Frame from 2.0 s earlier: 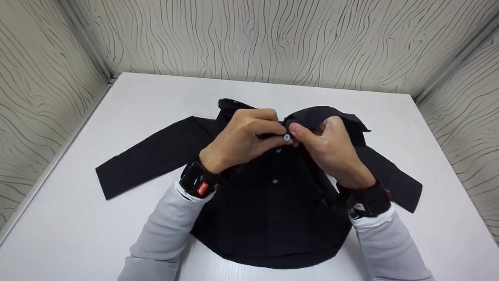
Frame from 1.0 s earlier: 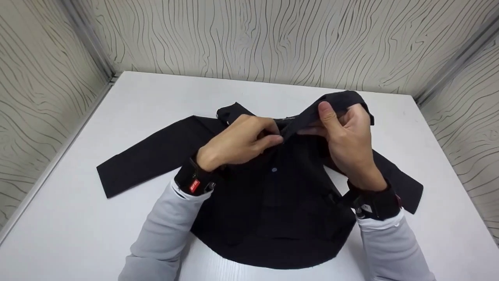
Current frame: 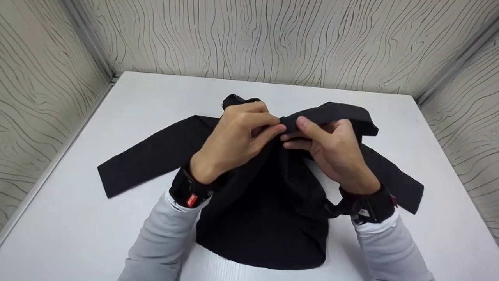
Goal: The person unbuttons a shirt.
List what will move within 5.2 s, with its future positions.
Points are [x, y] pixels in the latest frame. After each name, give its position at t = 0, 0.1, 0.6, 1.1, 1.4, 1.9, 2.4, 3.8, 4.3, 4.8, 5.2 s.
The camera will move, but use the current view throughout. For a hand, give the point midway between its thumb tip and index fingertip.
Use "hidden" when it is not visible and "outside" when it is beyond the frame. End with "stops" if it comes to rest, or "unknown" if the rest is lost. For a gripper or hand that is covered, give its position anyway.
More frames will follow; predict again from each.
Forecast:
left hand: [288, 135] [290, 139] [287, 146] [293, 153] [290, 150] [249, 133] [278, 151] [285, 141] [284, 148] [282, 153] [281, 153]
right hand: [303, 127] [299, 131] [293, 138] [295, 144] [301, 137] [325, 117] [326, 115] [296, 128] [289, 139] [287, 142] [287, 144]

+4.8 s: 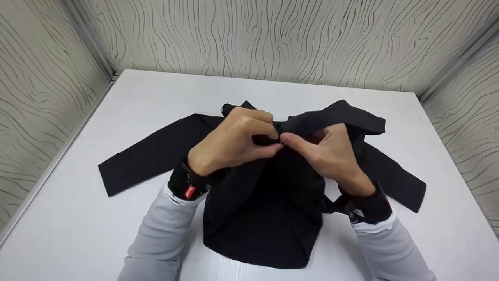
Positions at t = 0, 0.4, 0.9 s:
left hand: [283, 151] [282, 152] [262, 134]
right hand: [288, 141] [288, 142] [320, 122]

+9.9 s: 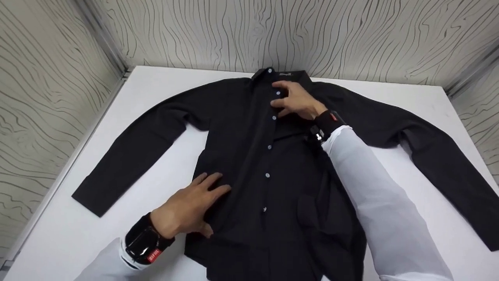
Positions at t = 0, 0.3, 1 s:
left hand: [227, 218] [241, 183] [245, 162]
right hand: [277, 104] [270, 129] [276, 221]

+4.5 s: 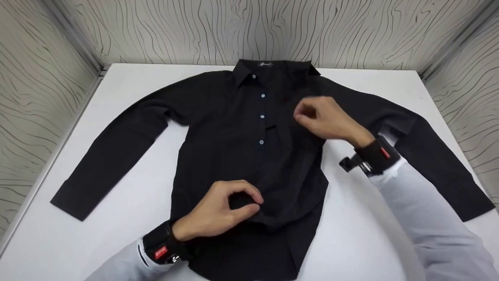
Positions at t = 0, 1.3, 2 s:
black button-up shirt: [253, 160] [253, 144] [267, 162]
left hand: [267, 211] [334, 157] [302, 260]
right hand: [302, 126] [334, 172] [332, 163]

